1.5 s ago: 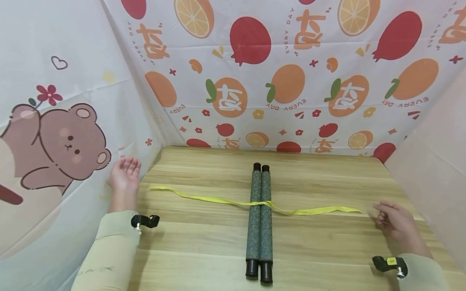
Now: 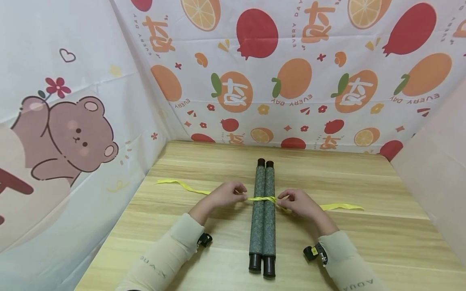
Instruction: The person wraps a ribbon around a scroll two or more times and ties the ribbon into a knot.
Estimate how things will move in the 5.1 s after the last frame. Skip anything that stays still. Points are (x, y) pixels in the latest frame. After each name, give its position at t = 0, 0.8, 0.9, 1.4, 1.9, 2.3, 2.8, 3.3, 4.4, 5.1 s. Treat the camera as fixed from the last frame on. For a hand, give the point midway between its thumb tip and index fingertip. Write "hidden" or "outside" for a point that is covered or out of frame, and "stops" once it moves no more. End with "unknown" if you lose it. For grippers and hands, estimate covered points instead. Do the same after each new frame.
left hand: (234, 195) (243, 193) (245, 190) (251, 191) (252, 193) stops
right hand: (266, 201) (266, 209) (266, 210) (283, 204) (303, 187) (287, 172) (260, 161) (233, 169) (251, 184) (251, 191)

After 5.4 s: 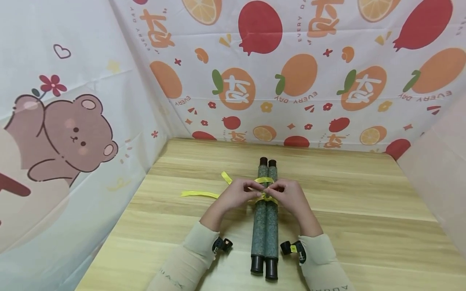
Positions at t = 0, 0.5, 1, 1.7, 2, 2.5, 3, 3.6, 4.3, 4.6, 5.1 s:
left hand: (251, 192) (236, 187) (232, 192) (240, 189) (249, 199) (255, 218) (262, 238) (264, 240) (252, 193) stops

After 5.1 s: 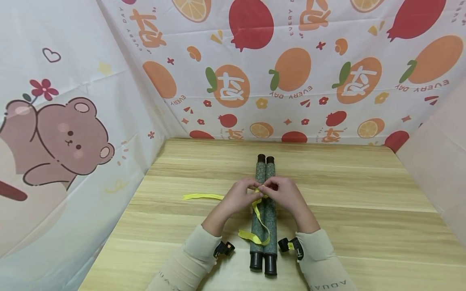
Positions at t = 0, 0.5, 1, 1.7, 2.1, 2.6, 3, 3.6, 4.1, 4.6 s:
right hand: (249, 189) (249, 189) (251, 195) (248, 221) (257, 211) (260, 202) (257, 202) (258, 197) (260, 197) (253, 193)

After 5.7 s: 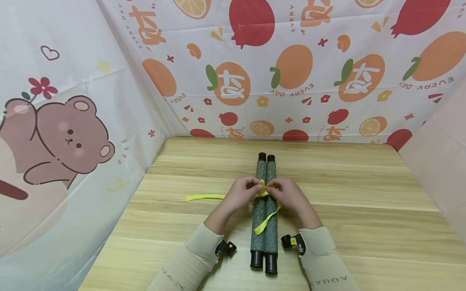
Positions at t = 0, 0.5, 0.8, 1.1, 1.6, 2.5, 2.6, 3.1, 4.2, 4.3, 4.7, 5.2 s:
left hand: (251, 187) (251, 187) (251, 187) (251, 187) (250, 186) (250, 185) (250, 185) (249, 185) (247, 184) (247, 183) (242, 186) (236, 190)
right hand: (254, 190) (256, 188) (254, 188) (252, 188) (253, 188) (254, 186) (254, 187) (254, 188) (254, 188) (255, 188) (258, 187) (264, 191)

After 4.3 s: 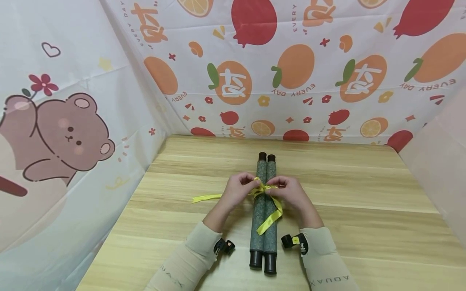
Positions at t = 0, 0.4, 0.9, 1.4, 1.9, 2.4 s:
left hand: (247, 183) (242, 185) (236, 189) (232, 192) (228, 192) (226, 191)
right hand: (255, 188) (258, 187) (264, 190) (272, 189) (278, 191) (281, 193)

